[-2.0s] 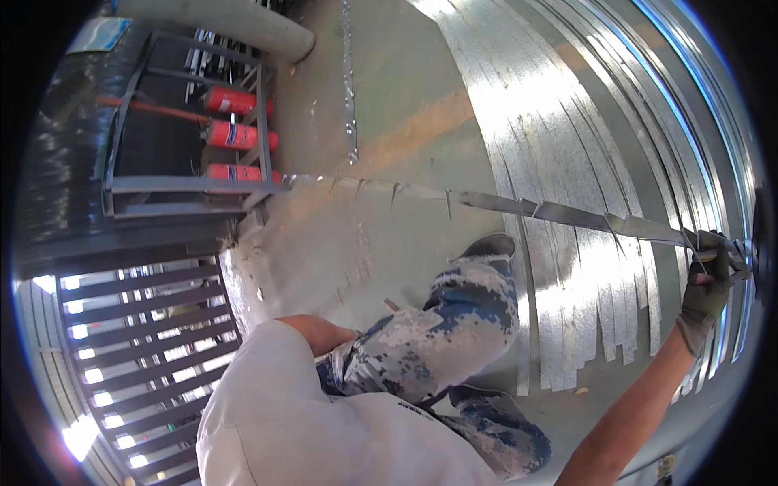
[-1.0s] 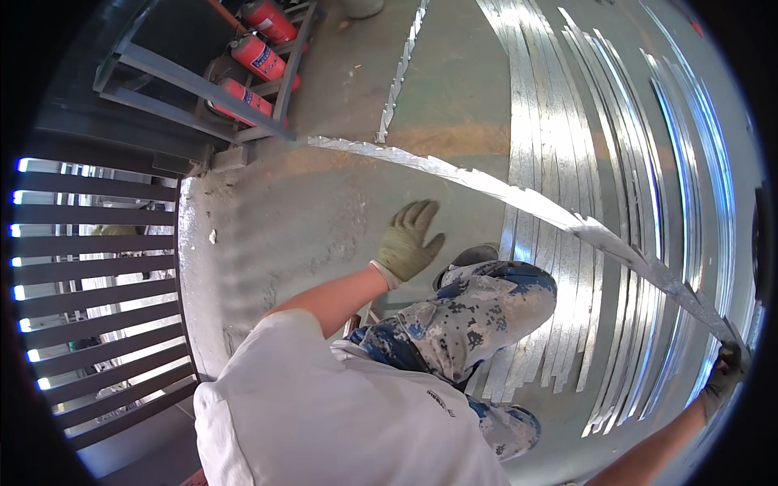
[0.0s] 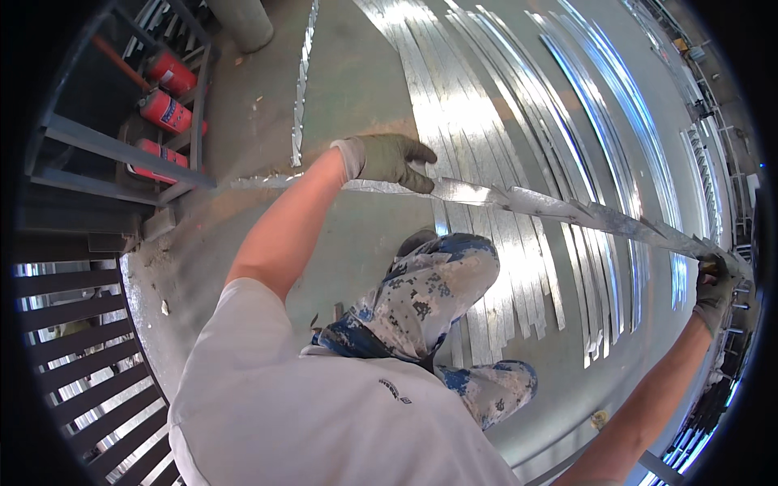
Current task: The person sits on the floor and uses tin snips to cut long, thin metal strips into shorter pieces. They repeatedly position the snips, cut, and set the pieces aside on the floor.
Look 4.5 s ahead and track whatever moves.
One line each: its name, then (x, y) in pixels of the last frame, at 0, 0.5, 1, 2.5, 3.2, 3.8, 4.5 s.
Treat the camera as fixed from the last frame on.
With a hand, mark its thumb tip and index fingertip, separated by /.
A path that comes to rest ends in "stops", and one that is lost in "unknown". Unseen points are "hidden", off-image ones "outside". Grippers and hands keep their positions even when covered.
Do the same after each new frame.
long barbed metal strip: (511, 198) (493, 234) (408, 249) (397, 194) (369, 222) (369, 263) (389, 280)
pliers with red and yellow handles: (708, 269) (684, 243) hidden (346, 245) (402, 302) (533, 276) (518, 246)
left hand: (419, 189)/(417, 157) (425, 238)/(403, 245) (331, 295)/(330, 282) (416, 139)/(420, 140) (400, 211)/(397, 218) (370, 284)/(369, 276) (383, 285)/(419, 237)
right hand: (715, 244)/(710, 241) (704, 241)/(703, 241) (640, 149)/(633, 146) (317, 278)/(325, 266) (393, 344)/(391, 328) (518, 298)/(516, 289) (505, 274)/(502, 256)

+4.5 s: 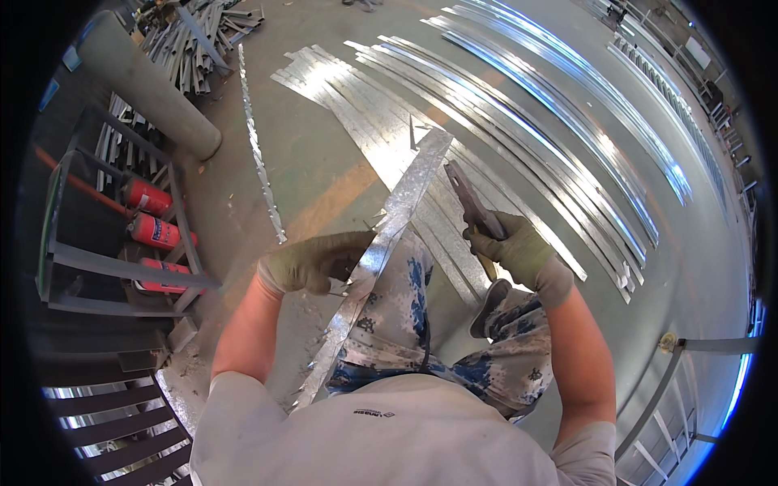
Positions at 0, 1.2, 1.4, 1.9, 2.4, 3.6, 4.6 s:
pliers with red and yellow handles: (474, 209) (484, 202) (487, 200) (486, 200) (488, 199) (490, 206) (488, 208)
left hand: (353, 283)/(380, 236) (436, 195)/(434, 200) (438, 195)/(433, 201) (438, 198)/(432, 208) (439, 194)/(435, 209) (444, 190)/(441, 209) (442, 188)/(437, 206)
right hand: (469, 238)/(467, 226) (482, 230)/(480, 211) (483, 225)/(483, 202) (487, 226)/(488, 198) (494, 243)/(483, 198) (496, 239)/(491, 211) (490, 243)/(492, 228)

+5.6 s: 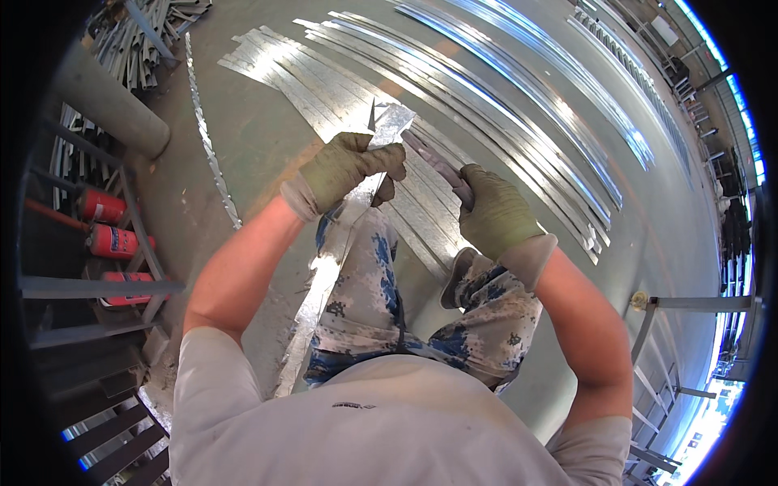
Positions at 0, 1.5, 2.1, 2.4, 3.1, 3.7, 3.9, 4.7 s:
pliers with red and yellow handles: (446, 170) (441, 168) (429, 184) (430, 185) (435, 182) (436, 179) (437, 179) (439, 185)
left hand: (402, 156)/(398, 169) (407, 150)/(403, 170) (388, 131)/(402, 136) (385, 133)/(401, 137) (389, 132)/(403, 140) (388, 133)/(405, 141) (389, 134)/(405, 141) (390, 142)/(403, 146)
right hand: (460, 196)/(461, 182) (452, 186)/(465, 167) (441, 212)/(439, 198) (443, 213)/(441, 199) (449, 208)/(449, 202) (453, 203)/(457, 196) (452, 204)/(455, 199) (448, 210)/(453, 216)

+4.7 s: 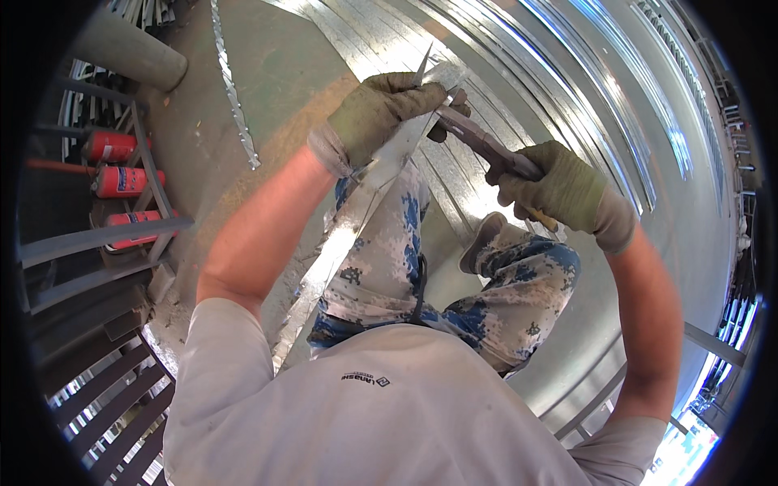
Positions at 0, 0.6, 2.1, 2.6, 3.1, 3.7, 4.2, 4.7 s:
long barbed metal strip: (340, 243) (345, 232) (346, 233) (338, 241) (334, 248) (342, 217) (349, 224) (350, 231)
pliers with red and yellow handles: (491, 151) (493, 155) (494, 158) (513, 159) (505, 157) (389, 194) (401, 214) (485, 204)
left hand: (441, 90)/(454, 96) (439, 95)/(453, 99) (430, 83)/(443, 100) (427, 90)/(444, 97) (420, 93)/(438, 94) (463, 12)/(484, 17) (361, 139)/(373, 118) (402, 189)/(405, 181)
right hand: (498, 184)/(501, 189) (503, 186)/(491, 202) (501, 187)/(498, 188) (510, 204)/(499, 189) (496, 188)/(483, 173) (363, 191)/(366, 194) (378, 189)/(381, 194) (469, 219)/(460, 179)

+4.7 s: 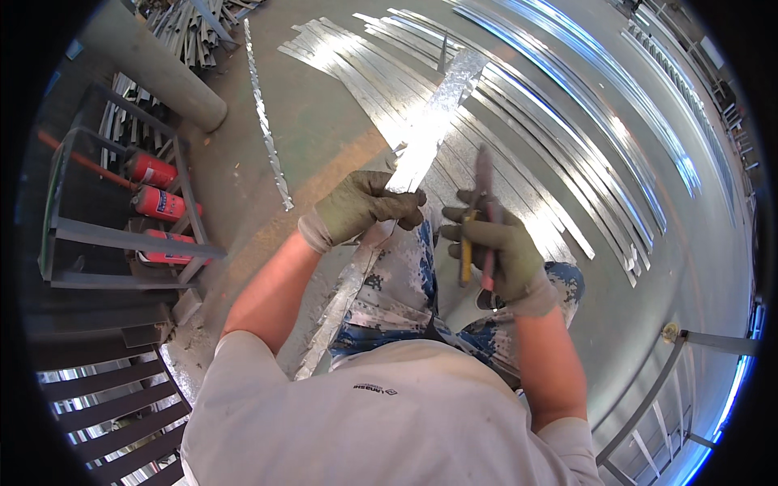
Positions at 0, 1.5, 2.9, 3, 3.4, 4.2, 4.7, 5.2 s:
pliers with red and yellow handles: (481, 213) (472, 212) (471, 214) (469, 215) (463, 202) (457, 189) (461, 188) (472, 209)
left hand: (416, 201)/(419, 200) (428, 204)/(435, 202) (431, 188)/(432, 203) (430, 187)/(431, 203) (428, 179)/(429, 194) (430, 171)/(430, 187) (413, 189)/(416, 193) (405, 204)/(412, 202)
right hand: (468, 221)/(462, 197) (482, 245)/(481, 208) (478, 237)/(478, 218) (475, 237)/(482, 218) (470, 225)/(487, 210) (461, 207)/(481, 200) (468, 211)/(488, 197) (480, 241)/(483, 217)

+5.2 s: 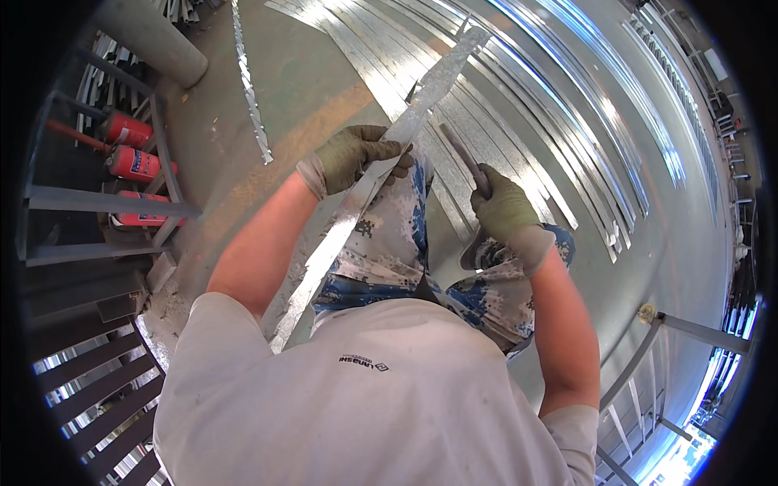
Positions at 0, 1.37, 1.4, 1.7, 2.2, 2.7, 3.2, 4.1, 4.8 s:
right hand: (476, 192)/(478, 169) (465, 182)/(469, 179) (466, 182)/(471, 179) (473, 182)/(476, 175) (471, 184)/(473, 182) (471, 182)/(473, 179) (469, 184)/(468, 185) (476, 173)/(467, 192) (471, 177)/(457, 196)

